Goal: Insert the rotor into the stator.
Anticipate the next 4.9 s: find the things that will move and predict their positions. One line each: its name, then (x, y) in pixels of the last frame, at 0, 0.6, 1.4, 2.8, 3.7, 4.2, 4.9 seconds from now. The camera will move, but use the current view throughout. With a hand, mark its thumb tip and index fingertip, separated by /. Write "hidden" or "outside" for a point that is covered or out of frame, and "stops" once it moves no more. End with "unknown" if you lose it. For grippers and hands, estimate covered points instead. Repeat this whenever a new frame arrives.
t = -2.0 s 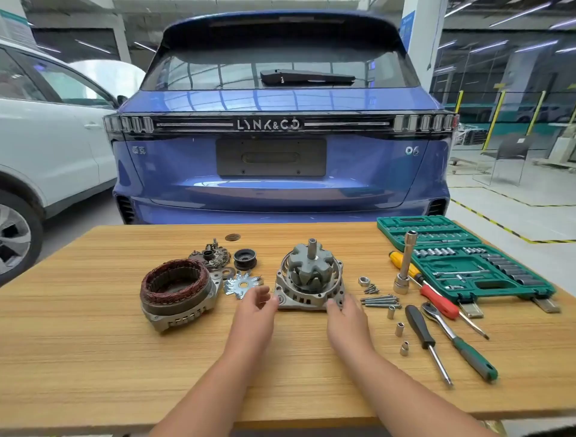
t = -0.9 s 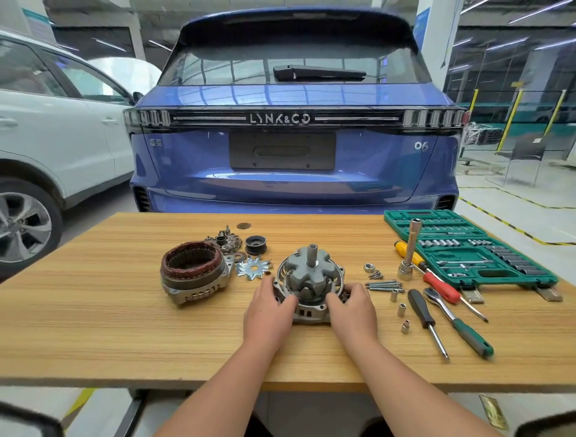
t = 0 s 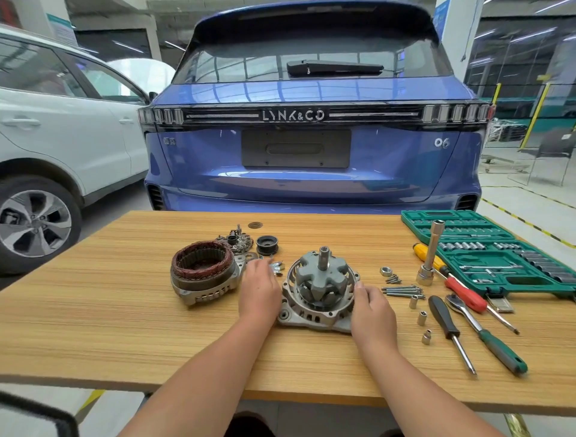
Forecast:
claw-pole rotor in silver housing: (320, 290) (321, 290) (319, 291) (322, 298) (323, 305) (320, 296) (319, 297)
shiny metal fan plate: (275, 268) (266, 267) (272, 273) (326, 258) (330, 266) stops
left hand: (268, 267)/(269, 258) (270, 281)/(264, 272) (274, 279)/(270, 285) (317, 270)/(315, 262) (340, 308)/(331, 270) (287, 256)/(293, 259) (261, 273)/(251, 254)
right hand: (361, 282)/(351, 295) (357, 282)/(346, 294) (357, 283)/(348, 288) (358, 281)/(350, 282) stops

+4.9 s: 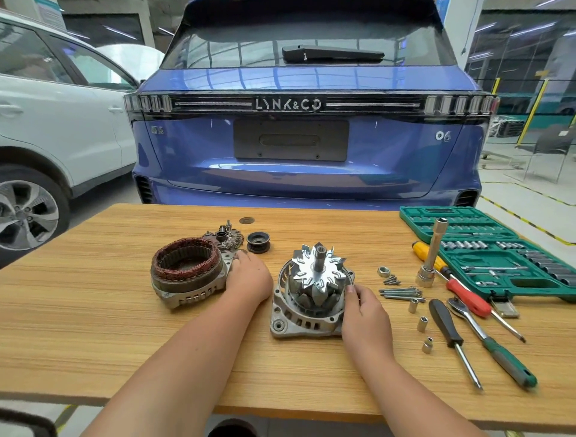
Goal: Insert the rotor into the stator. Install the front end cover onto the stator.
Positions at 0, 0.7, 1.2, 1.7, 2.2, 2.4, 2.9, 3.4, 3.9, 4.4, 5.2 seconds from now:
claw-pole rotor in silver housing: (312, 300) (316, 306) (317, 307) (316, 310) (317, 311) (317, 311) (317, 312) (315, 309) (313, 313) (323, 330) (323, 330)
brown metal washer: hidden hidden (284, 235) (320, 247) (319, 262) stops
silver end cover with copper-wound stator: (190, 271) (190, 271) (190, 271) (190, 271) (190, 271) (190, 271) (190, 271) (190, 266) (189, 280) (196, 297) (200, 342)
left hand: (251, 272)/(241, 252) (263, 279)/(256, 279) (289, 234)/(278, 232) (330, 257)/(308, 234) (332, 271)/(312, 238) (329, 270)/(313, 240) (328, 267)/(312, 234) (218, 275)/(197, 269) (224, 286)/(198, 295) (235, 295)/(207, 313) (264, 300)/(222, 302)
right hand: (353, 284)/(346, 284) (351, 285)/(343, 290) (351, 285)/(346, 289) (350, 284)/(346, 286) (353, 283)/(344, 291) (354, 282)/(344, 293) (353, 282)/(346, 288) (355, 283)/(345, 288) (355, 286)/(347, 290) (355, 290)/(374, 283) (225, 370)/(256, 260)

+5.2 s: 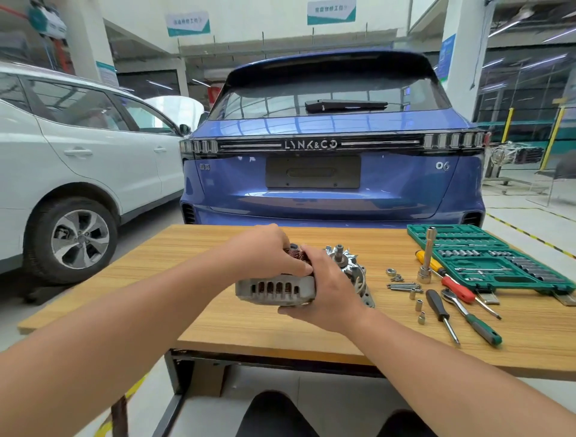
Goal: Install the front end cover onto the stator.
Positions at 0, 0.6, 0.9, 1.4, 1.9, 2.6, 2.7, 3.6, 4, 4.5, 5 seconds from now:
silver end cover with copper-wound stator: (275, 278) (332, 243) (339, 246) (340, 248) (343, 248) (344, 243) (344, 245) (341, 261) stops
left hand: (306, 265)/(281, 266) (321, 233)/(312, 221) (324, 241)/(322, 234) (327, 242)/(319, 238) (330, 241)/(320, 239) (328, 239)/(327, 241) (328, 240)/(327, 242) (320, 251)/(316, 254) (319, 250)/(313, 255) (318, 250)/(314, 254) (316, 250)/(319, 260)
right hand: (282, 309)/(299, 245) (335, 229)/(340, 229) (349, 231)/(342, 242) (351, 235)/(342, 246) (352, 238)/(343, 249) (352, 233)/(342, 247) (352, 235)/(342, 249) (350, 248)/(351, 256) (351, 243)/(359, 254) (351, 242)/(364, 254) (349, 245)/(356, 266)

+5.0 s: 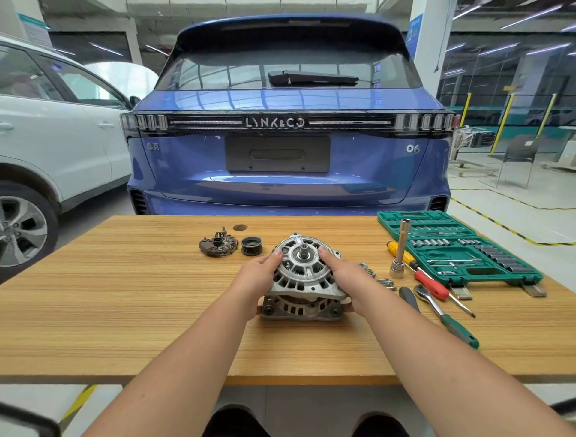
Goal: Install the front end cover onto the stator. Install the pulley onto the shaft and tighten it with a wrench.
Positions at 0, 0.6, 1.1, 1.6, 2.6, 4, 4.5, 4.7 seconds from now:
silver end cover with copper-wound stator: (304, 266) (304, 266) (301, 267) (302, 270) (311, 271) (315, 273) stops
black pulley: (251, 246) (251, 246) (251, 246) (253, 245) (309, 239) (305, 248) stops
silver hex nut: (364, 267) (364, 267) (364, 267) (364, 267) (364, 267) hidden hidden (334, 219)
left hand: (279, 249)/(283, 259) (278, 249)/(280, 258) (242, 247)/(250, 258) (259, 257)/(254, 245) (323, 251)/(303, 247) (317, 260)/(301, 230) (317, 260)/(300, 230) (319, 260)/(296, 227)
right hand: (317, 243)/(325, 263) (317, 246)/(325, 259) (332, 264)/(321, 264) (337, 265)/(327, 265) (339, 268)/(325, 269) (362, 255)/(355, 253) (357, 253)/(353, 253) (334, 219)/(333, 219)

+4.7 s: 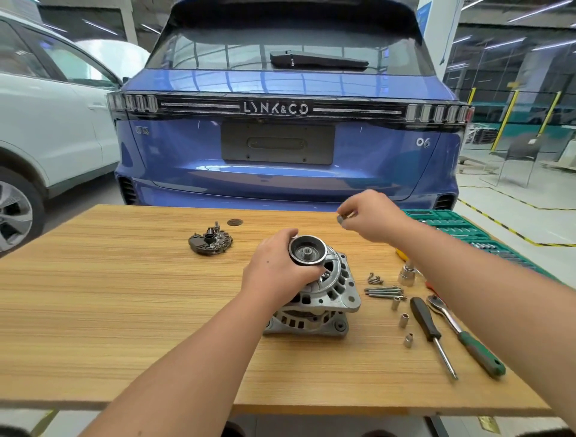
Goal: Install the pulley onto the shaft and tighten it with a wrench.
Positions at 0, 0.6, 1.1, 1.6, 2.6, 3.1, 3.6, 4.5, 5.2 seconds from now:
silver hex nut: (341, 219) (305, 251) (305, 247) (306, 247) (307, 248) (307, 248) (307, 248) hidden hidden
steel socket with extension bar: (408, 273) (408, 273) (408, 273) (408, 273) (408, 273) (408, 273) (420, 262) (344, 246) (294, 256)
left hand: (324, 267)/(298, 227) (325, 267)/(299, 229) (325, 266)/(297, 225) (323, 265)/(296, 227) (320, 264)/(297, 229) (323, 265)/(296, 226) (322, 264)/(295, 227) (324, 264)/(296, 228) (329, 258)/(311, 236)
right hand: (341, 220)/(339, 218) (311, 248)/(294, 247) (300, 250)/(310, 248) (295, 255)/(317, 245) (302, 259)/(310, 249) (401, 218)/(398, 213) (426, 245)/(420, 237) (331, 171)/(333, 175) (311, 185)/(339, 186)

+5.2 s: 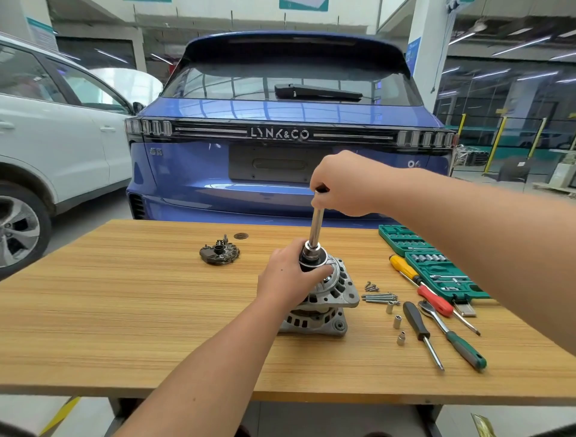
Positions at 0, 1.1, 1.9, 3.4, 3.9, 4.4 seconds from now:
left hand: (330, 263)/(314, 244) (318, 249)/(317, 253) stops
right hand: (315, 199)/(338, 199) (297, 185)/(339, 196) (300, 188)/(339, 197) (311, 201)/(312, 202) (307, 196)/(330, 202) (302, 195)/(339, 203)

